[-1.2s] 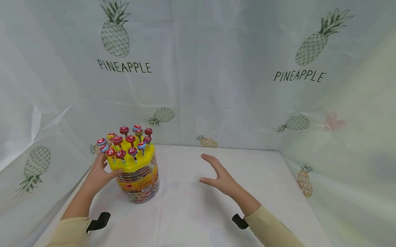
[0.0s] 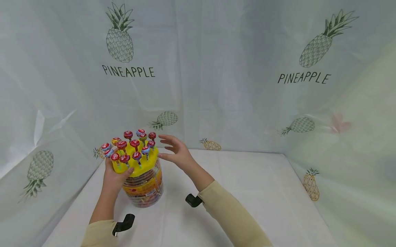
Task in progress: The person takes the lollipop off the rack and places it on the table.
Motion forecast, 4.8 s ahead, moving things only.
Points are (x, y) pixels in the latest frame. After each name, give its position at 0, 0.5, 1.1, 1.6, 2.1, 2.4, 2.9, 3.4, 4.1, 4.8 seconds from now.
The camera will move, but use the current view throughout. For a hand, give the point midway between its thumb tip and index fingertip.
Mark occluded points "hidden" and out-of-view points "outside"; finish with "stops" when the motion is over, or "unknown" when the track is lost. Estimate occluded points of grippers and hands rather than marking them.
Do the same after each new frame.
dark red lollipop with green stick: (152, 136) (152, 136) (152, 136) (152, 135) (160, 133) (172, 143) (180, 163) (180, 173) (179, 177) (177, 178)
right hand: (158, 145) (151, 144) (150, 140) (151, 137) (159, 136) (169, 145) (178, 166) (179, 177) (177, 181) (178, 181)

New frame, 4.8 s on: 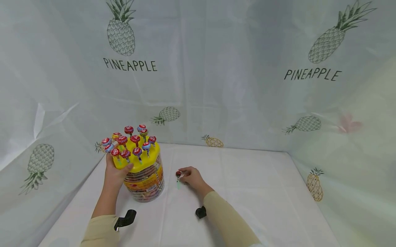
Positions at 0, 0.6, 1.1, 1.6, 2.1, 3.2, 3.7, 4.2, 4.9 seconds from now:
purple lollipop with yellow stick: (152, 140) (152, 140) (152, 140) (152, 140) (152, 140) (178, 151) (185, 165) (186, 173) (185, 174)
right hand: (179, 177) (175, 159) (160, 147) (150, 146) (150, 143) (176, 153) (183, 169) (184, 177) (183, 178)

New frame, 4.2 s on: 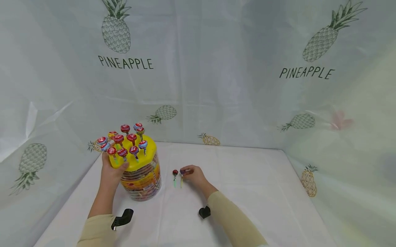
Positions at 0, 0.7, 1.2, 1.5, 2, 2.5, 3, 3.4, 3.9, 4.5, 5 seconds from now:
blue lollipop with yellow stick: (143, 145) (143, 145) (143, 145) (143, 145) (143, 145) (143, 145) (146, 145) (148, 144) (165, 144) (184, 162) (189, 170)
right hand: (181, 176) (180, 177) (180, 177) (180, 176) (171, 158) (152, 152) (144, 153) (146, 152) (165, 150) (183, 164) (189, 173)

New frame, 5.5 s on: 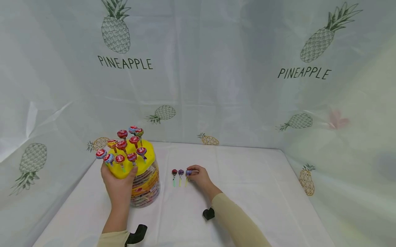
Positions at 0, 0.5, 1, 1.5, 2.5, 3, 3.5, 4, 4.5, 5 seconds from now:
purple lollipop with green stick: (142, 151) (142, 151) (142, 151) (142, 151) (142, 151) (142, 151) (152, 154) (154, 152) (168, 150) (186, 161)
right hand: (188, 176) (186, 176) (185, 176) (186, 176) (165, 159) (155, 157) (153, 156) (150, 151) (163, 151) (183, 162)

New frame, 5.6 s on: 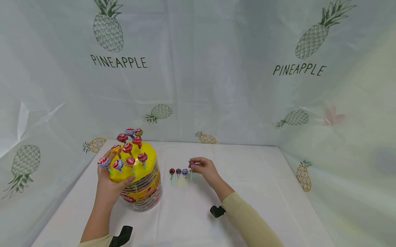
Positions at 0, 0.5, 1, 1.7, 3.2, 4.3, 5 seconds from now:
right hand: (191, 165) (192, 166) (191, 173) (192, 173) (174, 159) (142, 165) (141, 156)

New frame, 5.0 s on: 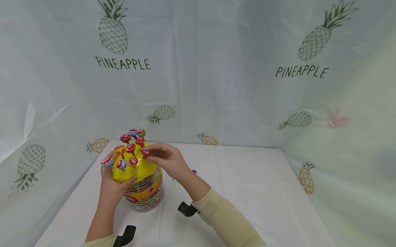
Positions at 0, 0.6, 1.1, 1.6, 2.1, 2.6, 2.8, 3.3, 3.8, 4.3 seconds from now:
pink-red lollipop with green stick: (146, 154) (170, 154) (186, 160) (197, 166) (200, 171) stops
right hand: (144, 156) (168, 156) (185, 161) (197, 167) (200, 172) (201, 174) (201, 174) (200, 174) (201, 171) (185, 159)

